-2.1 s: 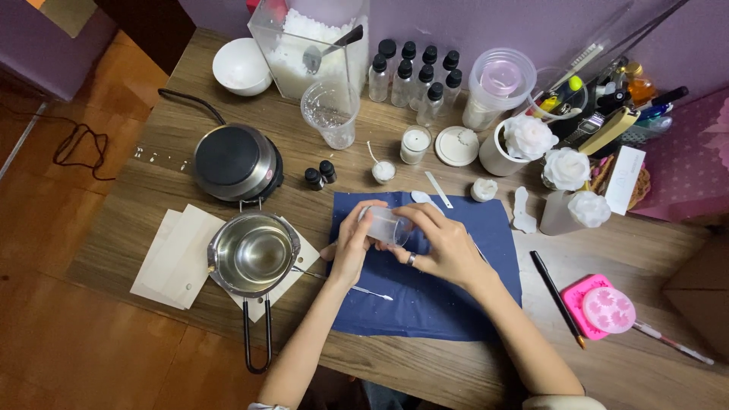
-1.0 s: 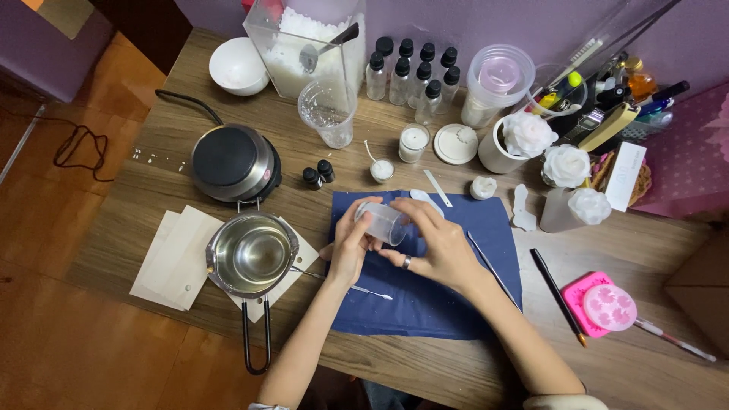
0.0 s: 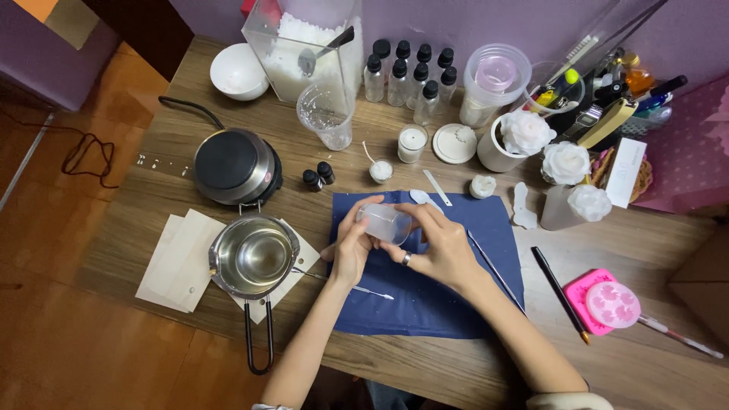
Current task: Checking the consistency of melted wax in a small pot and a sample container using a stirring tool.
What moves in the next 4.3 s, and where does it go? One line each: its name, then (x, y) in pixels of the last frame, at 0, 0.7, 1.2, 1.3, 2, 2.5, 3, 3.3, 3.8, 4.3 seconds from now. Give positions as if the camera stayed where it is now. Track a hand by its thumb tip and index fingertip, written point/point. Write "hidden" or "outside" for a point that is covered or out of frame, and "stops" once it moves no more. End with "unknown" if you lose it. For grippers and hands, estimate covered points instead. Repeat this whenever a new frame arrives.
left hand: (367, 215)/(381, 198) (365, 213)/(376, 196) (359, 211)/(377, 202) (365, 212)/(377, 199) (368, 214)/(378, 205) (367, 214)/(378, 206) (366, 217)/(376, 207) (366, 217)/(378, 210) (370, 219)/(382, 215) (370, 220)/(380, 216)

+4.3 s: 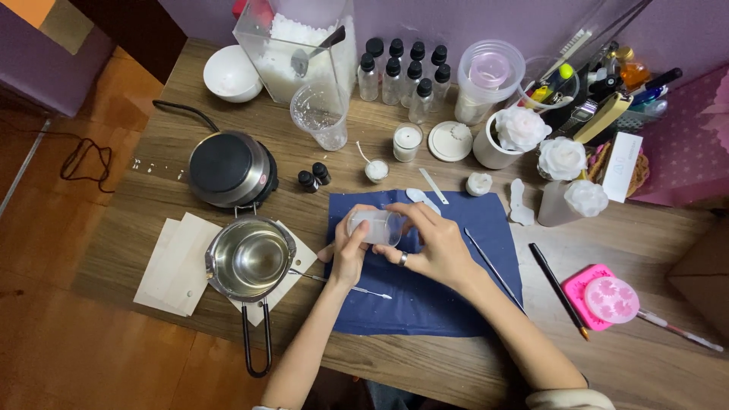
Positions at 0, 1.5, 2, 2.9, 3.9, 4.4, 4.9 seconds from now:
left hand: (366, 219)/(376, 215) (365, 214)/(379, 215) (363, 212)/(375, 216) (356, 216)/(372, 204) (348, 208)/(373, 218) (348, 219)/(369, 198) (354, 215)/(375, 213)
right hand: (381, 247)/(388, 209) (378, 252)/(387, 214) (382, 252)/(383, 212) (377, 262)/(387, 212) (377, 261)/(370, 225) (374, 257)/(391, 224) (374, 261)/(401, 239)

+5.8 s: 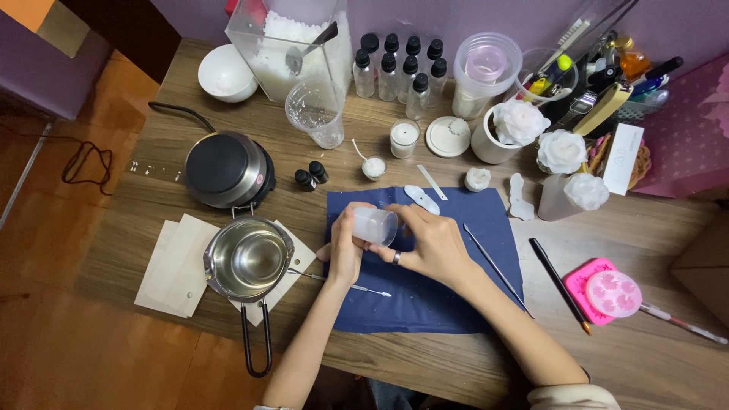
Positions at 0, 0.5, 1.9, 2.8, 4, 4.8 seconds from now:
left hand: (346, 207)/(372, 208) (356, 208)/(370, 204) (376, 206)/(367, 201) (369, 213)/(376, 211) (367, 210)/(380, 214) (373, 216)/(381, 220)

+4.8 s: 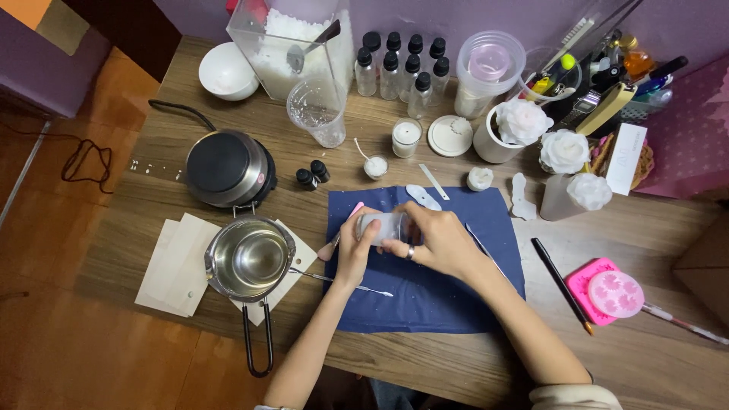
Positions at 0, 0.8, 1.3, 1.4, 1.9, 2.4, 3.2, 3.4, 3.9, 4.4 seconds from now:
small translucent plastic cup: (385, 229) (383, 226) (381, 226) (382, 226) (384, 233) (395, 232) (348, 225) (337, 219) (361, 226) (378, 227)
thin metal stirring spatula: (341, 281) (341, 281) (341, 281) (341, 281) (341, 281) (341, 281) (341, 285) (344, 285) (472, 204) (451, 234)
left hand: (375, 217)/(383, 220) (375, 212)/(385, 214) (367, 211)/(382, 213) (369, 213)/(382, 215) (362, 211)/(383, 215) (404, 258)/(406, 225) (379, 231)/(338, 209) (360, 233)/(332, 210) (381, 237)/(350, 214) (396, 236)/(366, 207)
right hand: (386, 245)/(393, 217) (385, 234)/(399, 222) (384, 244)/(396, 215) (386, 237)/(400, 221) (385, 258)/(385, 218) (389, 251)/(398, 211) (362, 291)/(369, 284) (363, 295)/(368, 286) (446, 191)/(444, 182) (414, 225)/(413, 229)

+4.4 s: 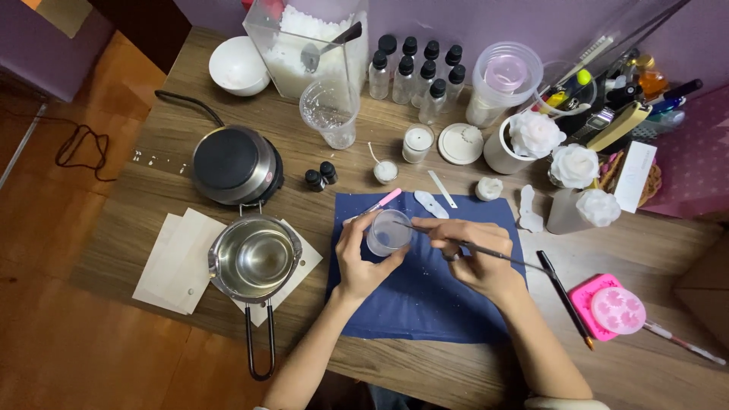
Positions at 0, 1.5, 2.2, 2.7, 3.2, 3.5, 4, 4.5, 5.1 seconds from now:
small translucent plastic cup: (388, 232) (390, 242) (388, 240) (390, 241) (392, 244) (392, 243) (393, 243) (394, 245) (387, 250)
thin metal stirring spatula: (473, 247) (464, 261) (467, 263) (466, 246) (470, 247) (466, 247) (468, 251) (465, 256) (456, 265)
left hand: (406, 242)/(378, 212) (410, 254)/(381, 220) (404, 249)/(382, 219) (404, 249)/(381, 221) (409, 253)/(387, 224) (407, 251)/(385, 225) (406, 248)/(380, 233) (404, 248)/(394, 220) (405, 244)/(385, 227)
right hand: (429, 234)/(428, 237) (438, 243)/(423, 254) (445, 247)/(426, 256) (428, 235)/(423, 248) (436, 238)/(423, 250) (430, 237)/(421, 252) (441, 233)/(425, 253) (446, 240)/(427, 258) (441, 245)/(421, 264)

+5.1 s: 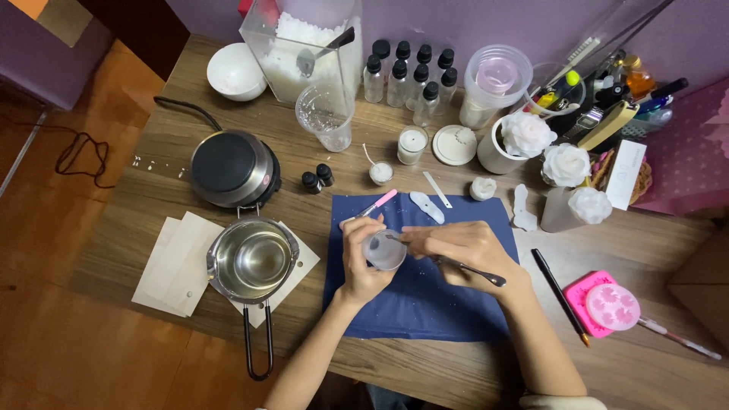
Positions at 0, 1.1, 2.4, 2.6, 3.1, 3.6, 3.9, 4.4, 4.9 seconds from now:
thin metal stirring spatula: (448, 260) (458, 256) (453, 247) (453, 250) (451, 245) (451, 256) (453, 253) (443, 256) (444, 266)
left hand: (401, 244)/(381, 227) (405, 246)/(382, 229) (424, 262)/(405, 234) (423, 268)/(403, 237) (423, 266)/(400, 239) (419, 261)/(397, 238) (416, 254)/(393, 237) (415, 245)/(385, 237) (414, 251)/(387, 230)

